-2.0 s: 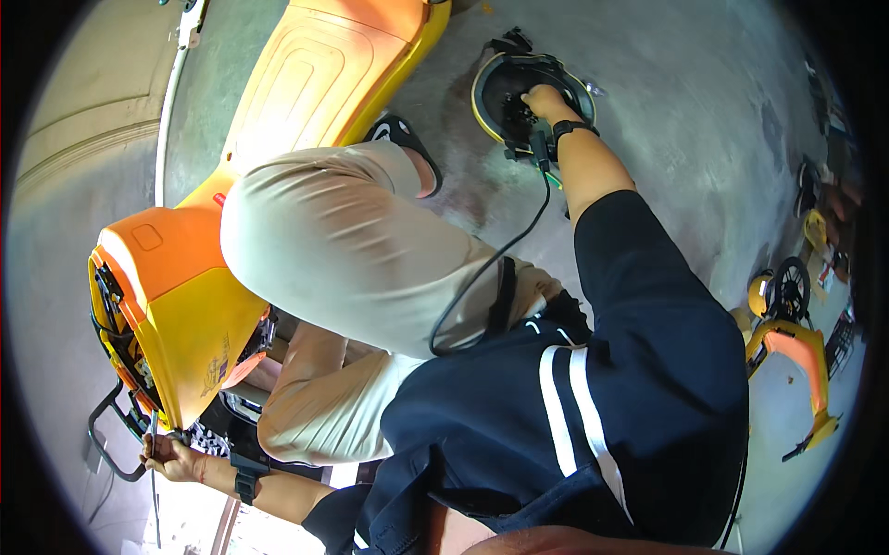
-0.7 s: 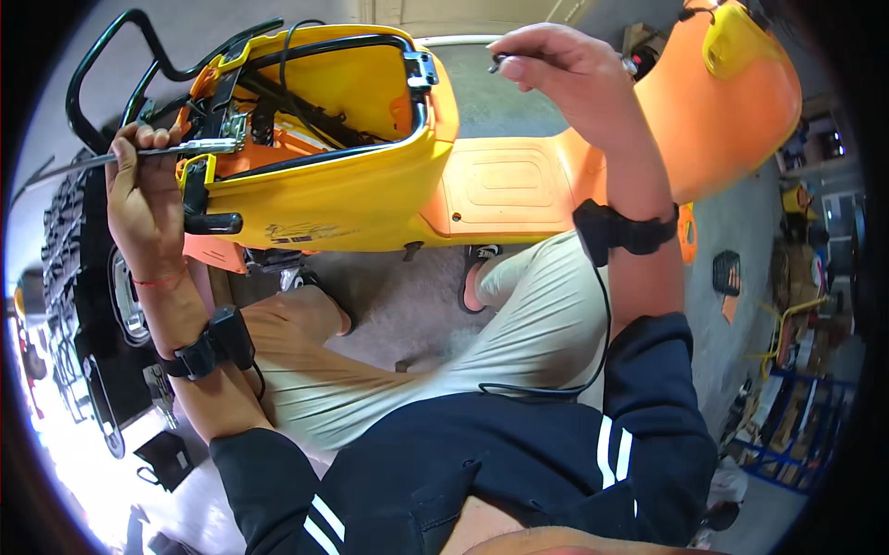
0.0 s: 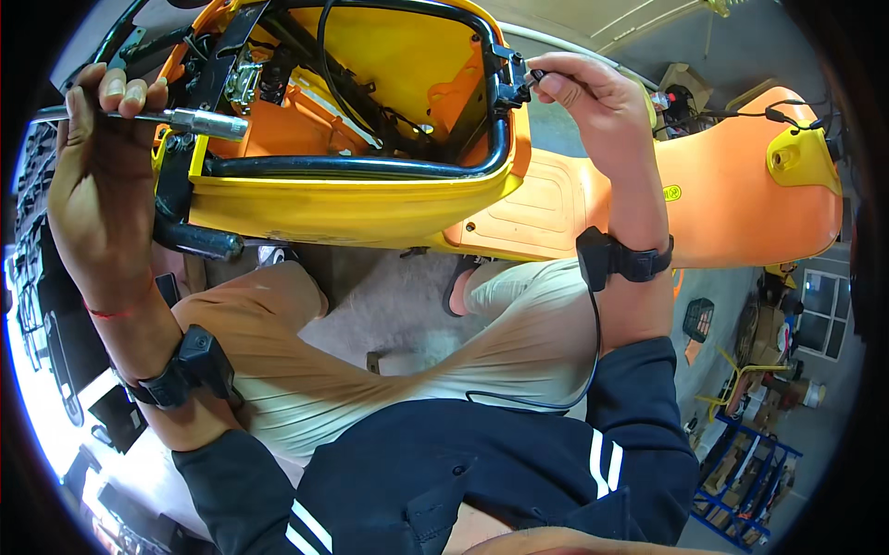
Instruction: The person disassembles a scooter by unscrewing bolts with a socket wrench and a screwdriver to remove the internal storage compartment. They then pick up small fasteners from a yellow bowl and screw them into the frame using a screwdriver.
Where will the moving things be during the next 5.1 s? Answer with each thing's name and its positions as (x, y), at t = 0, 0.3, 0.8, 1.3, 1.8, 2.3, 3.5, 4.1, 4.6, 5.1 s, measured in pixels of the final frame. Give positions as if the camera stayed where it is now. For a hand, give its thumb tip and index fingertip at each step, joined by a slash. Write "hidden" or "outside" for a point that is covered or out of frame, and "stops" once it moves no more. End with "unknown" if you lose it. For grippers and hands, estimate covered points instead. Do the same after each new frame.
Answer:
T-handle socket wrench: (118, 114) (121, 114) (124, 116) (126, 118) (116, 116) (158, 83) (109, 92) (102, 112) (73, 147) (121, 81)
small dark bolt: (535, 78) (529, 79) (531, 79) (530, 82) (531, 82) (563, 88) (548, 75) (530, 81) (541, 74) (551, 68)
left hand: (77, 106)/(108, 70) (77, 106)/(111, 72) (81, 101)/(106, 68) (79, 107)/(115, 71) (80, 106)/(116, 68) (129, 53)/(154, 55) (111, 65)/(142, 49) (87, 99)/(125, 67) (66, 125)/(96, 97) (114, 56)/(152, 36)
right hand: (545, 83)/(533, 67) (538, 84)/(531, 69) (534, 84)/(526, 59) (520, 101)/(521, 70) (508, 95)/(522, 67) (553, 97)/(544, 68) (543, 79)/(532, 64) (505, 102)/(517, 73) (493, 73)/(489, 67) (539, 62)/(534, 58)

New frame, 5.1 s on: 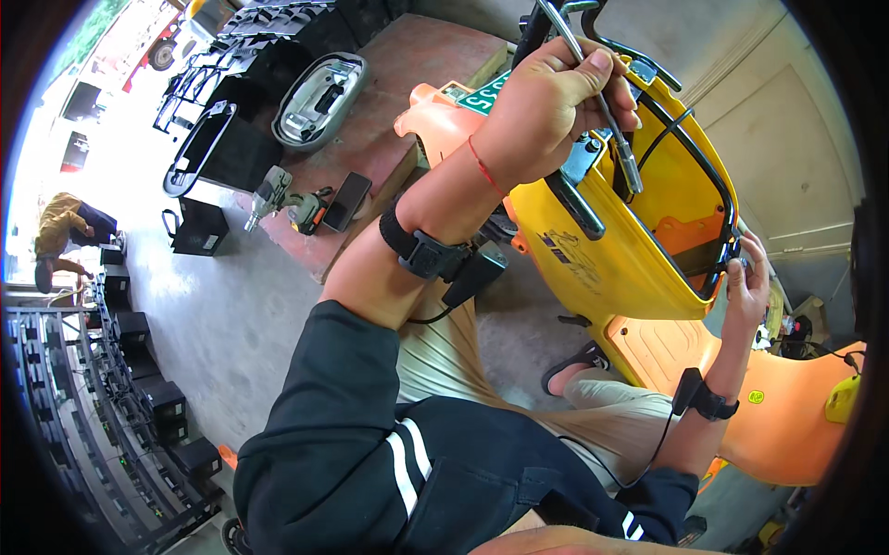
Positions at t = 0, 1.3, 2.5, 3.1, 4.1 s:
T-handle socket wrench: (586, 67) (583, 64) (571, 56) (559, 47) outside
left hand: (599, 50)/(625, 73) (599, 51)/(620, 73) (581, 51)/(607, 65) (587, 70)/(585, 69) outside
right hand: (740, 256)/(738, 250) (736, 258)/(740, 258) (729, 257)/(740, 259) (739, 490)/(725, 487) (573, 448)/(570, 446)

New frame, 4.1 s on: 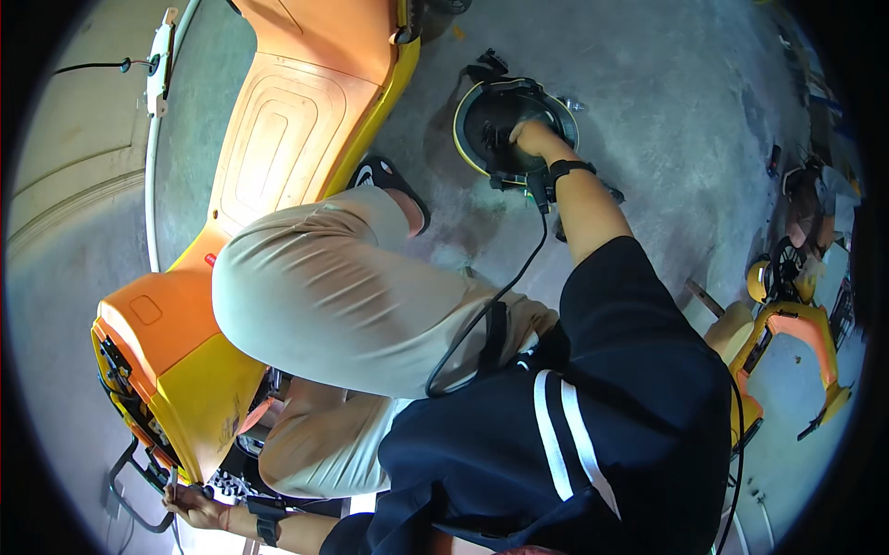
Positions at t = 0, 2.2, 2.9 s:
right hand: (515, 138)/(515, 139) (522, 84)/(521, 90) (516, 140)/(513, 133)

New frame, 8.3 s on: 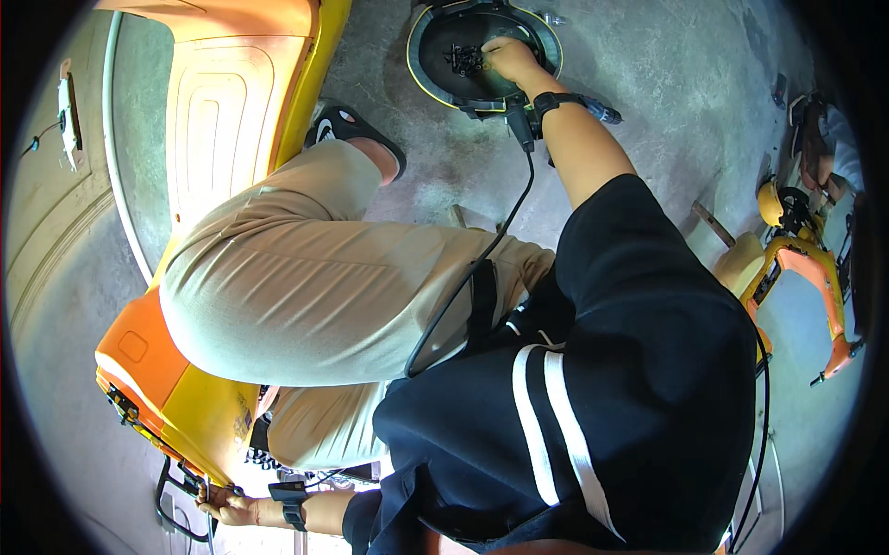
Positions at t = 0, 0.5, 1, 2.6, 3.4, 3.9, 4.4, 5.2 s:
small dark bolt: hidden hidden hidden (94, 377) (97, 370) (97, 370) (99, 362) (96, 358)
right hand: (483, 56)/(479, 51) (463, 75)/(458, 57) (455, 76)/(450, 69) (96, 379)/(92, 376) (97, 369)/(95, 371) (97, 373)/(95, 368) (99, 367)/(93, 360) (93, 360)/(91, 359)

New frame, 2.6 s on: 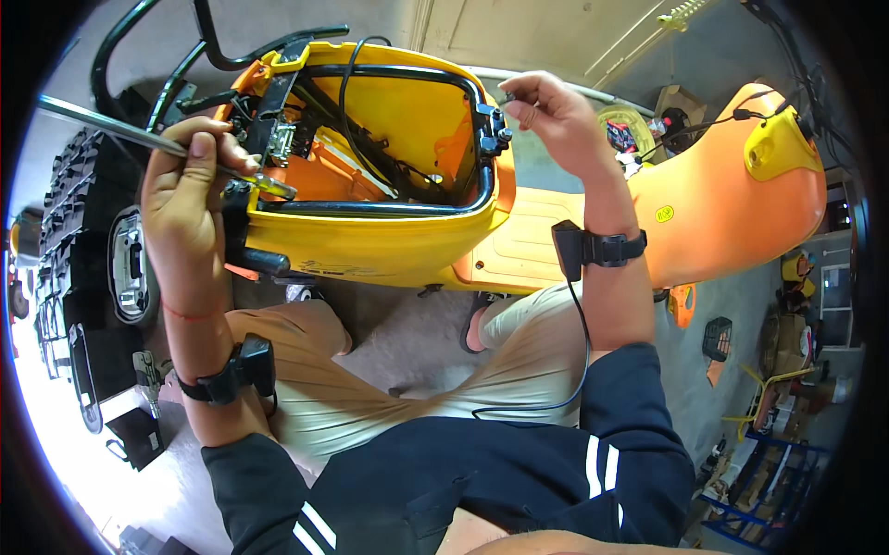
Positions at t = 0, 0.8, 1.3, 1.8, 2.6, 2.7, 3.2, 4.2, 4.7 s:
left hand: (199, 136)/(221, 121) (177, 154)/(210, 127) unknown
right hand: (510, 103)/(503, 90) (512, 112)/(501, 98) (507, 106)/(499, 96) (504, 110)/(499, 95) (514, 109)/(510, 102) (506, 108)/(501, 99) (505, 111)/(496, 97) (498, 107)/(487, 99) (498, 113)/(487, 101)

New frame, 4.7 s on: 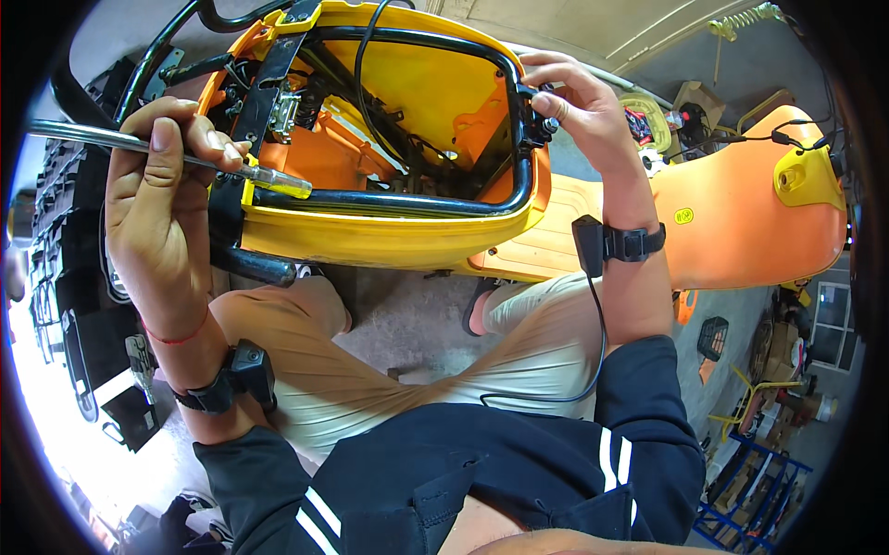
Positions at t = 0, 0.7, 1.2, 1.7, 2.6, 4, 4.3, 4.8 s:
T-handle socket wrench: (147, 146) (147, 147) (146, 148) (124, 150) (575, 13) (587, 27) (591, 15) (597, 26)
left hand: (153, 135)/(193, 103) (152, 135)/(192, 102) (152, 138)/(190, 105) (148, 134)/(182, 100) (604, 25)/(600, 24) outside outside outside
right hand: (538, 96)/(526, 80) (540, 92)/(527, 81) (532, 96)/(524, 75) (501, 89)/(506, 80) (612, 55)/(583, 25) (552, 77)/(553, 59) (533, 76)/(534, 58) (535, 68)/(520, 53)

